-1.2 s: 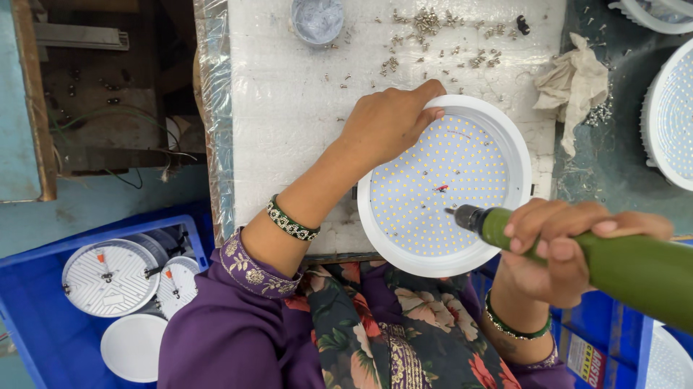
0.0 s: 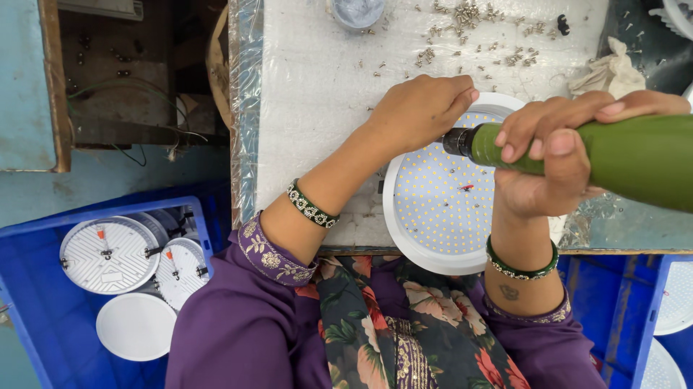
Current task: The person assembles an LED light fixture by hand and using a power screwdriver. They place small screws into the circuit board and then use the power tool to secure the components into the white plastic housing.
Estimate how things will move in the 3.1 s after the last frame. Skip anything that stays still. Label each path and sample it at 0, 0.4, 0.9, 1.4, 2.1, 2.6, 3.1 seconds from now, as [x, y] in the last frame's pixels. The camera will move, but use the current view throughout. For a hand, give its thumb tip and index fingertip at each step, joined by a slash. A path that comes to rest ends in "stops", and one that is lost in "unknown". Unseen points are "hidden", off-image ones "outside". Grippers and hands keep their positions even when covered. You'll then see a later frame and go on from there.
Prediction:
green power screwdriver: [590, 155] [582, 151] [564, 143] [579, 134] outside outside outside
left hand: [474, 92]/[458, 105] [473, 96]/[446, 96] [472, 92]/[444, 98] [473, 91]/[447, 94] [489, 118]/[462, 107] [494, 118]/[471, 102] [501, 129]/[483, 110]
right hand: [562, 131]/[607, 115] [572, 113]/[622, 94] [558, 107]/[610, 85] [536, 102]/[611, 81] outside outside outside

